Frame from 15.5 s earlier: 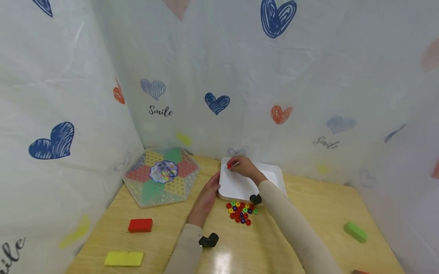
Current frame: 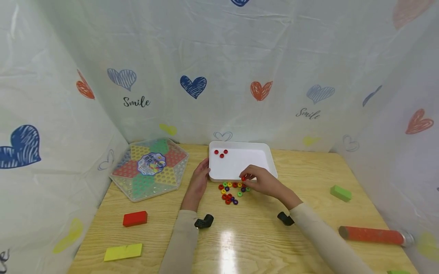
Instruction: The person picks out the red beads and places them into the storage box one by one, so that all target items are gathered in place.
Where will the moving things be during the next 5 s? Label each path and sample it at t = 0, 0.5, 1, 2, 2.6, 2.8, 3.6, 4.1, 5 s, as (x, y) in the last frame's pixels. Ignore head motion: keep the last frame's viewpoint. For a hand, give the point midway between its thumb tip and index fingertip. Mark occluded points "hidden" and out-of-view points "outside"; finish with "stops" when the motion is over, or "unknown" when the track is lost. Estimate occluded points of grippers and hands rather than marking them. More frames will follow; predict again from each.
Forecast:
red bead: (244, 178) (246, 157) (242, 150) (234, 151) stops
right hand: (241, 181) (244, 160) (239, 153) (232, 154) (233, 155) (234, 153) (233, 173) (227, 192) (226, 200)

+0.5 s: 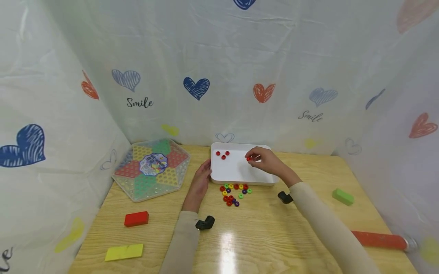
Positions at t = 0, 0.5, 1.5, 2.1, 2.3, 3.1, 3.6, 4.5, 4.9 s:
red bead: (248, 159) (244, 152) (236, 153) stops
right hand: (246, 162) (241, 155) (233, 155) (235, 156) (236, 155) (235, 174) (229, 194) (228, 202) (228, 204)

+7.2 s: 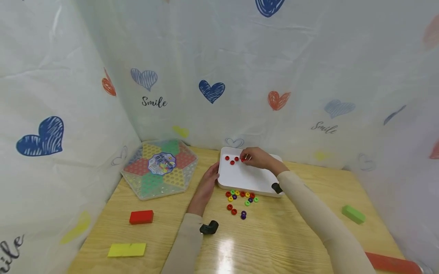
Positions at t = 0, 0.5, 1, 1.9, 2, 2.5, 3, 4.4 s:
red bead: (234, 212) (234, 212) (234, 212) (234, 212) (234, 212) (234, 212) (234, 212) (240, 199)
right hand: (240, 162) (240, 163) (239, 164) (242, 177) (241, 181) (234, 202) (231, 208) (238, 203)

